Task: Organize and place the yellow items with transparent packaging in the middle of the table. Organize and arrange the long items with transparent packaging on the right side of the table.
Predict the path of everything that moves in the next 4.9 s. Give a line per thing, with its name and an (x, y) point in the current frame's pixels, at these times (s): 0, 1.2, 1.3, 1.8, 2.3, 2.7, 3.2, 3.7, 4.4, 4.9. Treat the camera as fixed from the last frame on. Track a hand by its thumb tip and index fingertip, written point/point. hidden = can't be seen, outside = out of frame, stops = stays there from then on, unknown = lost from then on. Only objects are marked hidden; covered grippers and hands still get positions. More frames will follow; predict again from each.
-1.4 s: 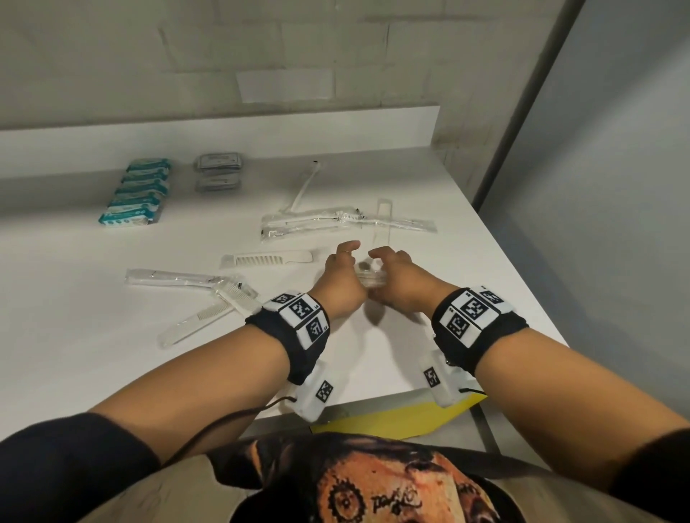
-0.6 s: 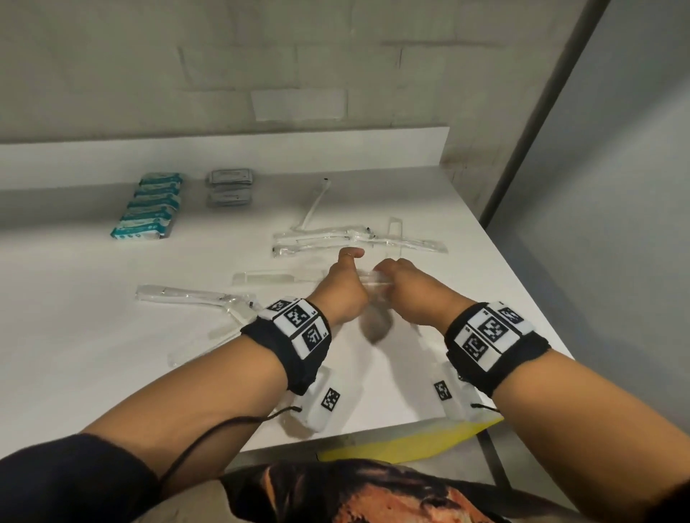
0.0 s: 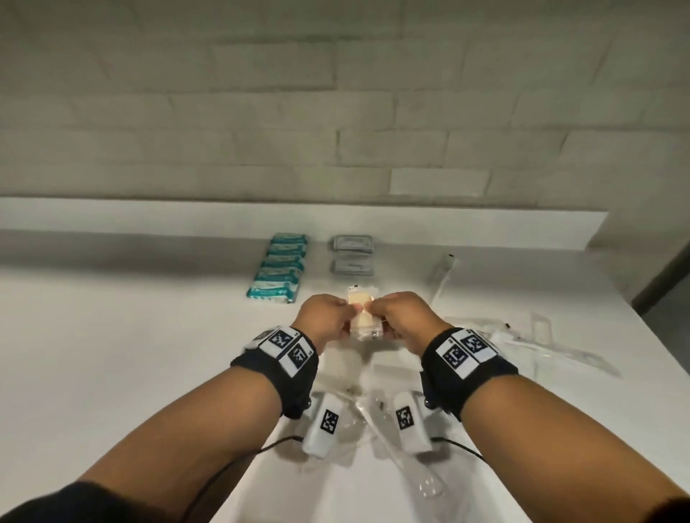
yellow item in clear packaging: (363, 313) (351, 297) stops
toothbrush in clear wrapper: (328, 383) (328, 383) (328, 383) (328, 383) (327, 364) (422, 352) (458, 352) (463, 377) (459, 358) (447, 278)
toothbrush in clear wrapper: (443, 277) (443, 277) (443, 277) (442, 324) (427, 324) (472, 295) (436, 365) (519, 365) (487, 360) (482, 280)
toothbrush in clear wrapper: (430, 336) (430, 336) (430, 336) (430, 336) (430, 336) (430, 336) (430, 336) (458, 376) (459, 351) (455, 281)
toothbrush in clear wrapper: (482, 326) (482, 326) (482, 326) (482, 326) (482, 326) (482, 326) (510, 355) (533, 381) (488, 369) (489, 285)
toothbrush in clear wrapper: (563, 353) (563, 353) (563, 353) (563, 353) (563, 353) (563, 353) (563, 353) (563, 353) (501, 389) (497, 290)
left hand: (361, 307)/(354, 317) (337, 291)/(340, 284) (328, 327)/(337, 320) (270, 370)/(291, 350) (313, 382)/(277, 387) (395, 372)/(383, 384) (437, 382)/(432, 370) (429, 375)/(423, 374) (428, 370)/(420, 374) (454, 305)/(431, 295)
right hand: (366, 308)/(373, 315) (418, 298)/(422, 294) (428, 322)/(435, 321) (471, 311)/(450, 295) (482, 320)/(470, 313) (512, 321)/(532, 329) (504, 381)/(504, 374) (609, 411)/(576, 380) (570, 383)/(570, 375) (510, 309)/(527, 297)

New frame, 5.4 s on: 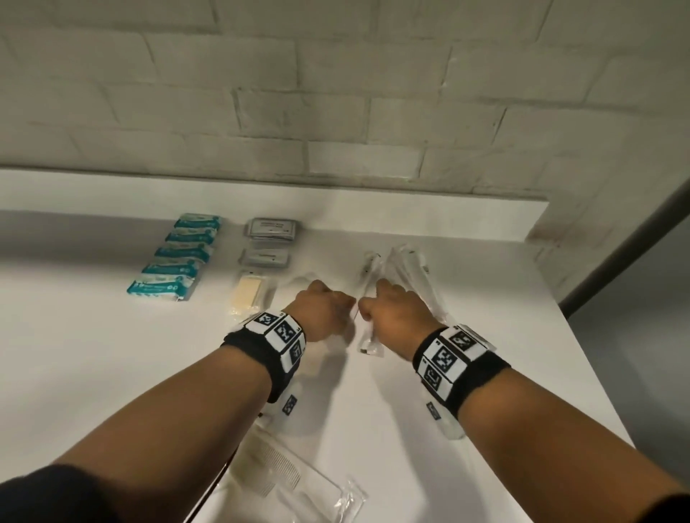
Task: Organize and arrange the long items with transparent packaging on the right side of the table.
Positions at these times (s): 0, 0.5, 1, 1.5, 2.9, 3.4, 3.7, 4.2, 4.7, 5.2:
toothbrush in clear wrapper: (364, 280) (359, 297) (363, 295) (356, 290) (347, 292) (324, 247) stops
toothbrush in clear wrapper: (401, 272) (401, 272) (401, 272) (401, 272) (401, 272) (401, 272) (401, 272) (384, 260) (376, 267) (373, 253)
toothbrush in clear wrapper: (371, 318) (399, 327) (392, 327) (388, 300) (376, 304) (340, 250) stops
left hand: (348, 329)/(353, 307) (359, 341)/(352, 343) (335, 325)/(331, 299) (337, 329)/(326, 330) (330, 349)/(346, 324) (329, 302)/(339, 282) (337, 298)/(345, 264) (349, 318)/(355, 279) (349, 322)/(355, 275) (350, 321)/(349, 284)
right hand: (377, 317)/(367, 311) (398, 281)/(399, 275) (385, 342)/(392, 330) (389, 352)/(394, 331) (378, 343)/(380, 325) (347, 301)/(347, 279) (345, 286)/(349, 272) (403, 278)/(406, 273) (401, 283)/(391, 279) (388, 279)/(391, 279)

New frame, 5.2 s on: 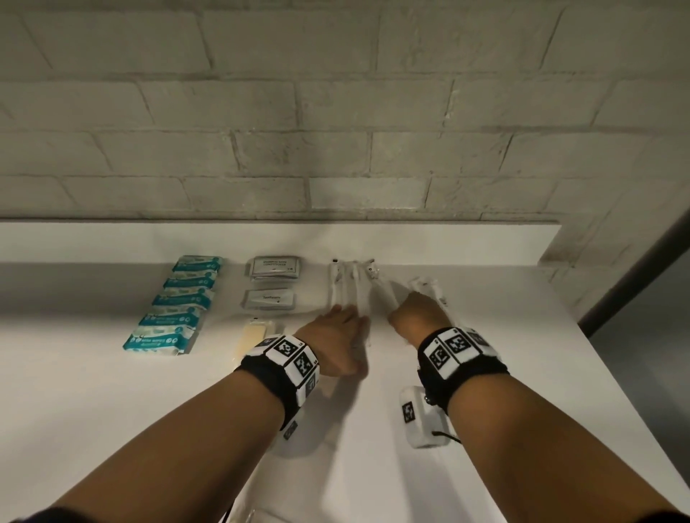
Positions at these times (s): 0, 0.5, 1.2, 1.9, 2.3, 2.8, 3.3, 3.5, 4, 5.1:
toothbrush in clear wrapper: (383, 289) (364, 290) stops
toothbrush in clear wrapper: (420, 288) (420, 288) (384, 275) (385, 298) stops
toothbrush in clear wrapper: (436, 292) (436, 292) (436, 292) (436, 292) (438, 291) (401, 304) (399, 300) (404, 303) (403, 295) (403, 295)
white comb in clear wrapper: outside outside outside outside outside outside outside outside outside (265, 502)
left hand: (365, 368)/(360, 325) (363, 367)/(369, 316) (364, 362)/(380, 315) (360, 363)/(381, 312) (366, 373)/(399, 326) (373, 374)/(396, 324) (386, 368)/(397, 319) (392, 366)/(398, 314) outside/(364, 519) outside
right hand: (401, 316)/(403, 314) (371, 326)/(373, 315) (409, 282)/(400, 275) (405, 311)/(404, 298) (452, 297)/(460, 301) (397, 305)/(406, 300) (403, 296)/(406, 284) (404, 303)/(415, 281) (512, 506)/(495, 442) outside

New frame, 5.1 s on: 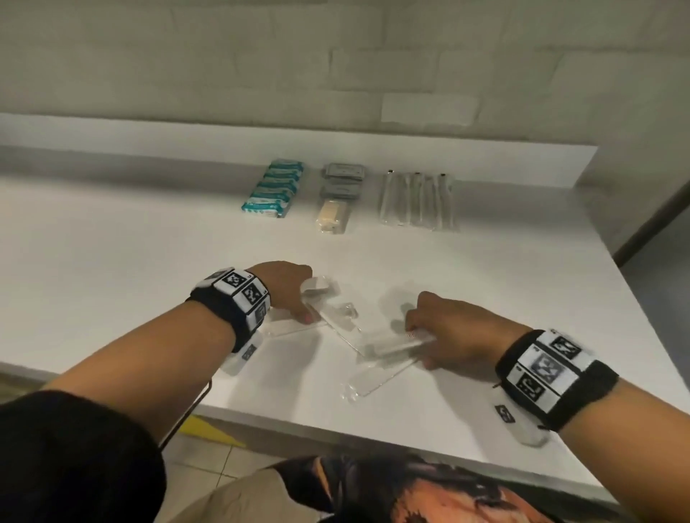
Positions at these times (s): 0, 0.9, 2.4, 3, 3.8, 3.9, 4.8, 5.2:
white comb in clear wrapper: (332, 313) (326, 307) (500, 274) (513, 222) (490, 200) (489, 199) (490, 208) hidden
white comb in clear wrapper: (395, 344) (350, 304) (532, 246) (538, 246) (513, 223) (512, 223) (513, 215) (513, 215)
white comb in clear wrapper: hidden hidden (513, 340) (513, 340) (513, 340) (513, 340) (471, 290) (542, 281)
left hand: (317, 320)/(306, 291) (307, 327)/(302, 304) (507, 228)/(518, 255) (471, 234)/(504, 229) (494, 236)/(487, 224) (494, 238)/(485, 229) (492, 235)/(488, 215) (495, 235)/(491, 214)
right hand: (423, 358)/(408, 336) (348, 313)/(367, 315) (545, 248)/(555, 195) (548, 241)/(541, 212) (519, 234)/(510, 203) (516, 234)/(509, 202) (484, 298)/(477, 268) (548, 232)/(543, 203)

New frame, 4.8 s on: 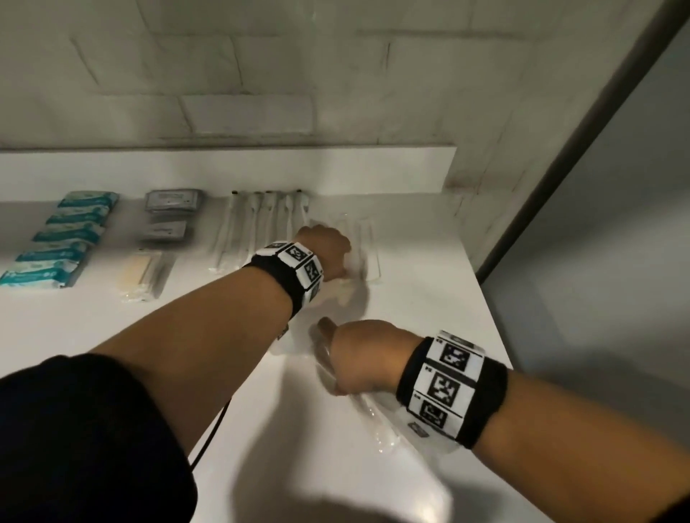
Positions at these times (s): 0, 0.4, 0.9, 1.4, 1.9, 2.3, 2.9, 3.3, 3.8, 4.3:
white comb in clear wrapper: (327, 350) (406, 323) (412, 279) (392, 244) (415, 243) stops
white comb in clear wrapper: (381, 426) (381, 426) (381, 426) (381, 426) (347, 325) (363, 331) (437, 256) (427, 252) (437, 235) (437, 235)
white comb in clear wrapper: (393, 372) (393, 372) (393, 372) (393, 372) (393, 372) (393, 372) (393, 372) (393, 372) (368, 352) (434, 298)
left hand: (351, 270)/(349, 242) (354, 270)/(351, 240) (374, 269)/(367, 256) (369, 264)/(366, 259) (377, 271)/(371, 242) (370, 261)/(371, 244) (391, 245)/(387, 235) (403, 269)/(397, 241) (395, 258)/(395, 242) (383, 247)/(395, 242)
right hand: (329, 375)/(327, 325) (402, 269)/(396, 230) (403, 268)/(393, 231) (386, 236)/(389, 229) (354, 342)/(350, 290) (373, 346)/(375, 336) (460, 255)/(433, 248) (431, 265)/(412, 244) (349, 399)/(341, 337) (445, 298)/(425, 300)

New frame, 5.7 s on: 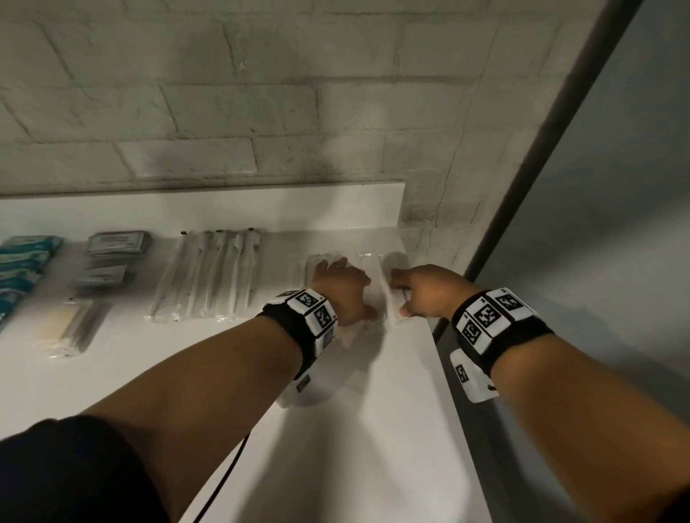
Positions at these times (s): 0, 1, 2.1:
white comb in clear wrapper: (397, 289) (387, 274) (393, 277)
left hand: (380, 310)/(371, 274) (345, 298)/(345, 270) (288, 319)/(295, 285)
right hand: (403, 312)/(392, 283) (377, 304)/(361, 281) (340, 324)/(321, 307)

